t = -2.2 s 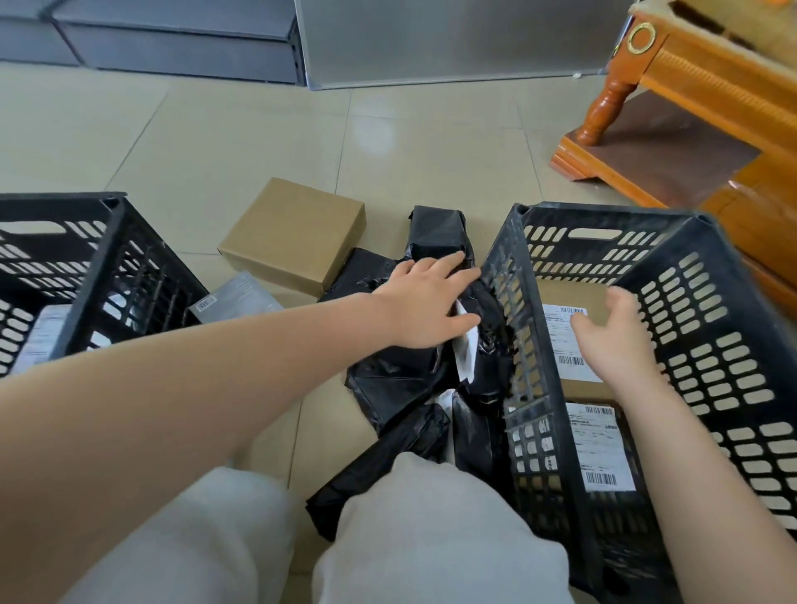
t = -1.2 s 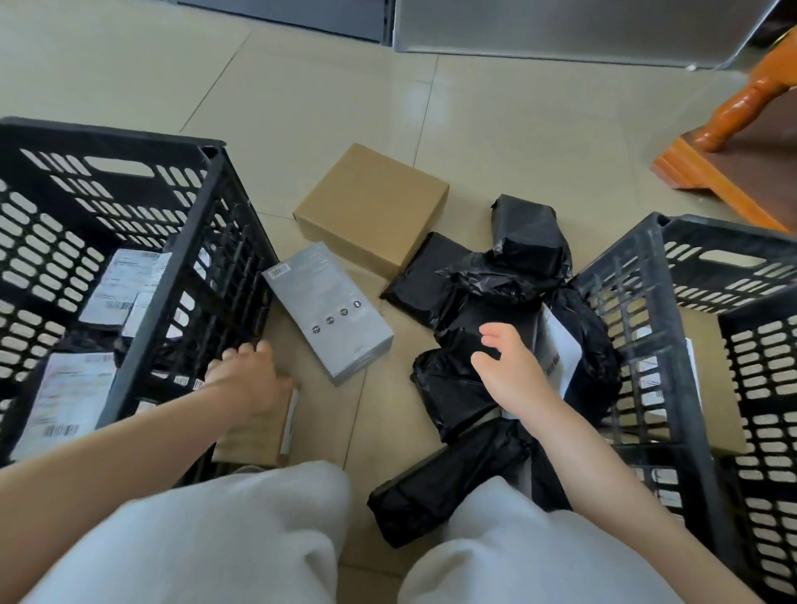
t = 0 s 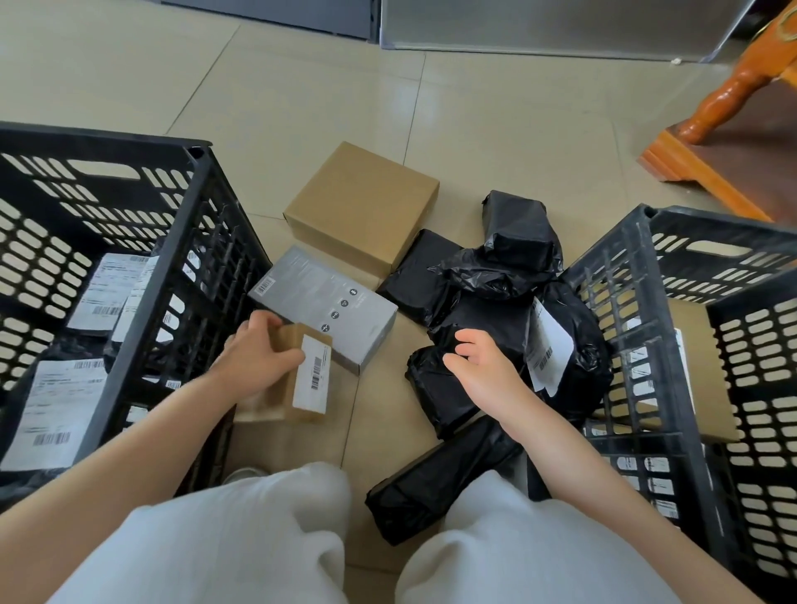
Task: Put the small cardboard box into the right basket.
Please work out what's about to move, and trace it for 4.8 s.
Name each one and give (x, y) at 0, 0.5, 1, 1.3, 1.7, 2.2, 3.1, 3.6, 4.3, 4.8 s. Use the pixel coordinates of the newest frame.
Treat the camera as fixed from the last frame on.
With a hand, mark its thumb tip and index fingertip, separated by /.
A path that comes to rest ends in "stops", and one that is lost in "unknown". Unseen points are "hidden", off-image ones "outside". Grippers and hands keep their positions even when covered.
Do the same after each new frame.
small cardboard box with white label: (288, 374) (377, 327) (379, 347) (388, 350) (407, 343) (575, 285) outside (793, 524) (748, 515) (753, 519)
left hand: (300, 353)/(278, 322) (339, 301)/(347, 290) (335, 336)/(355, 312) (347, 301)/(377, 316) (356, 301)/(376, 313) (479, 213)/(470, 218) (722, 447)/(715, 350) (701, 432)/(695, 341) stops
right hand: (444, 351)/(454, 327) (417, 343)/(423, 348) (404, 361)/(392, 359) (405, 358)/(406, 357) (433, 352)/(426, 350) (562, 301)/(542, 299) outside (796, 504)/outside (773, 535)/(778, 546) (773, 538)/(765, 528)

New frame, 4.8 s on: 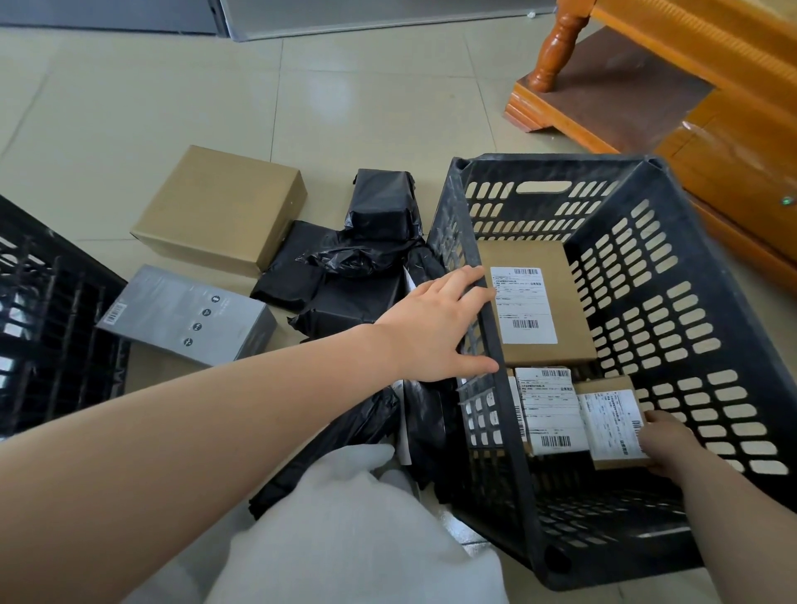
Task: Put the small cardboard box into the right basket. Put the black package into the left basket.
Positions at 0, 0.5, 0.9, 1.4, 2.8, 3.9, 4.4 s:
small cardboard box with white label: (614, 423) (614, 423) (609, 409) (604, 404) hidden hidden hidden
left hand: (499, 361)/(493, 281) (498, 360)/(495, 283) (496, 359)/(497, 288) (496, 359)/(497, 288) (262, 276)/(264, 222) (198, 352)/(201, 335) (198, 349)/(204, 332)
right hand: (635, 436)/(631, 428) (624, 426)/(633, 417) (631, 418)/(626, 413) (627, 423)/(622, 403) (452, 200)/(484, 167) (369, 352)/(340, 302) (359, 334)/(340, 279)

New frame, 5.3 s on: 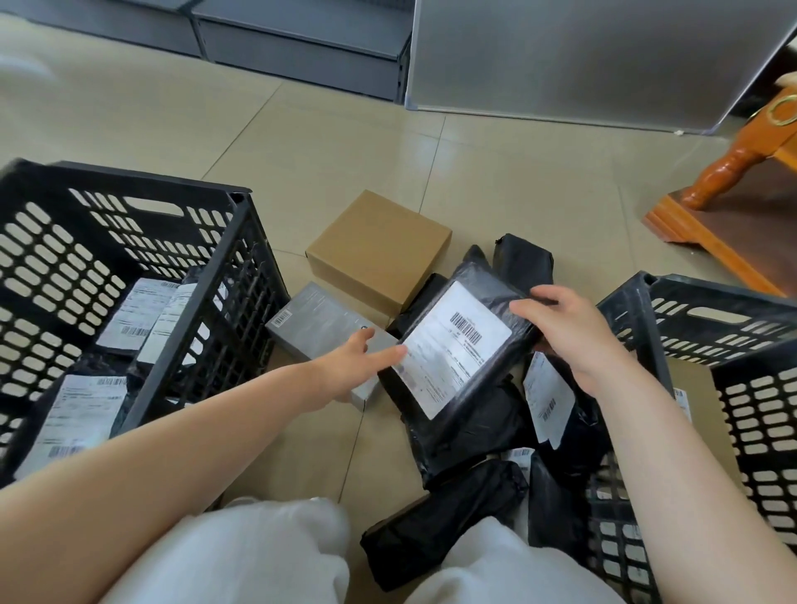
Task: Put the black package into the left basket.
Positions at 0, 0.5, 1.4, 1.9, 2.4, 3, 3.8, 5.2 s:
black plastic package with white label: (456, 349) (455, 298) (391, 281) (279, 221) (88, 232) (95, 306) (143, 304) (131, 314)
left hand: (406, 343)/(374, 326) (402, 320)/(390, 340) (374, 307)/(368, 288) (208, 247)/(231, 246) outside/(28, 248) (14, 324)/(28, 315) (152, 329)/(96, 316) (301, 252)/(293, 210)
right hand: (506, 302)/(520, 292) (480, 331)/(475, 330) (411, 333)/(411, 339) (380, 303)/(391, 302) (224, 300)/(239, 269) (149, 350)/(192, 334) (150, 353)/(188, 332) (382, 272)/(392, 242)

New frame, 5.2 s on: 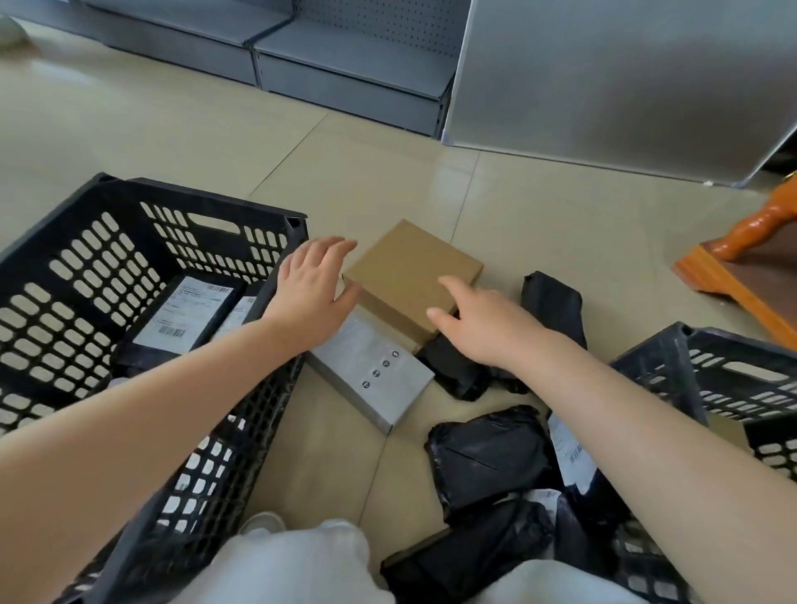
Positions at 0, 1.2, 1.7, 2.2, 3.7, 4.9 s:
long black plastic package with white label: (467, 549) (458, 551) (459, 518) (433, 460) (348, 305) (157, 399)
left hand: (354, 279)/(350, 239) (375, 427)/(380, 427) (413, 439)/(412, 427) (422, 490)/(432, 417) (301, 289)/(306, 313) (115, 393)/(129, 405)
right hand: (431, 304)/(439, 275) (533, 502)/(532, 506) (507, 444)/(510, 463) (503, 415)/(508, 437) (427, 343)/(429, 347) (224, 357)/(231, 385)

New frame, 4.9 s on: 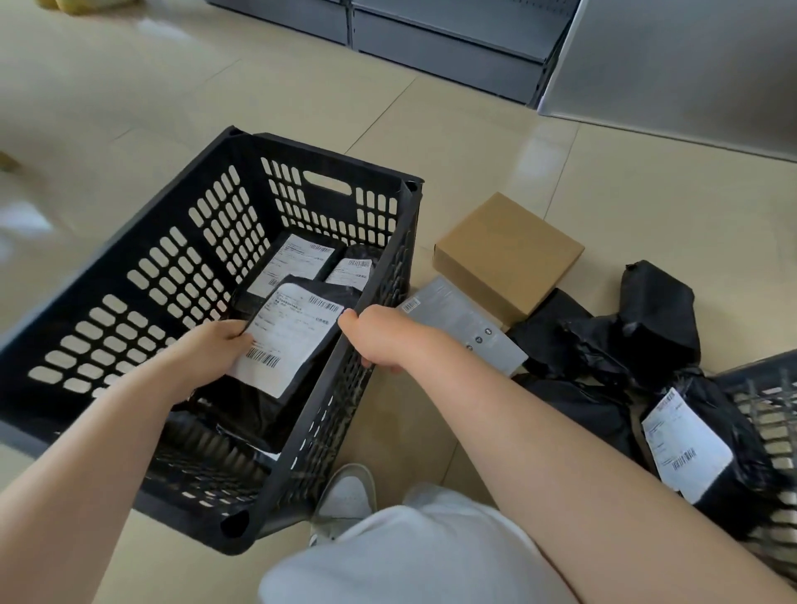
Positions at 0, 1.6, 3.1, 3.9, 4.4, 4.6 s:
long black plastic package with white label: (284, 346) (282, 404) (287, 390) stops
thick black plastic package with white label: (705, 553) (705, 553) (705, 553) (685, 552) (692, 540) (670, 512)
left hand: (250, 336)/(260, 349) (269, 407)/(303, 387) (458, 351)/(484, 326) (454, 398)/(476, 392) (460, 404)/(484, 400) (468, 407)/(494, 404)
right hand: (352, 314)/(363, 342) (369, 321)/(359, 329) (660, 432)/(665, 451) (661, 499)/(645, 483) (634, 483)/(642, 483) (628, 452)/(640, 445)

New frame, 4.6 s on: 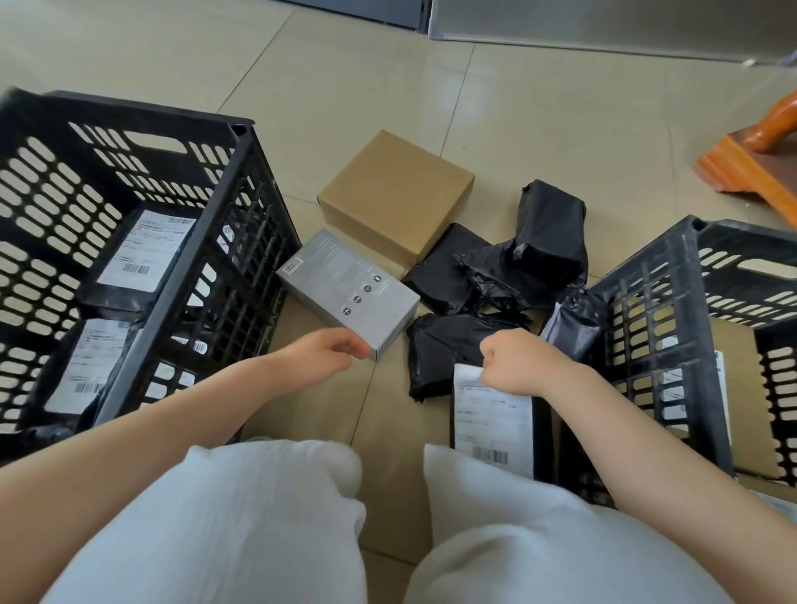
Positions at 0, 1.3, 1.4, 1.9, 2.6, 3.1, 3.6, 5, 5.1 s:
thick black plastic package with white label: (501, 421) (348, 258) (321, 237) (180, 162) (28, 256) (23, 353) (49, 375) (17, 335) (14, 332)
left hand: (340, 359)/(369, 351) (318, 267)/(327, 267) (290, 245)/(303, 250) (156, 181)/(172, 178) outside/(11, 267) outside (87, 407)/(23, 364) (212, 224)/(193, 176) (243, 219)/(230, 172)
right hand: (499, 371)/(503, 362) (426, 245)/(438, 223) (420, 239)/(433, 217) (324, 236)/(335, 208) (146, 289)/(190, 219) (162, 288)/(194, 216) (162, 288)/(195, 216) (438, 197)/(463, 165) (466, 221)/(492, 194)

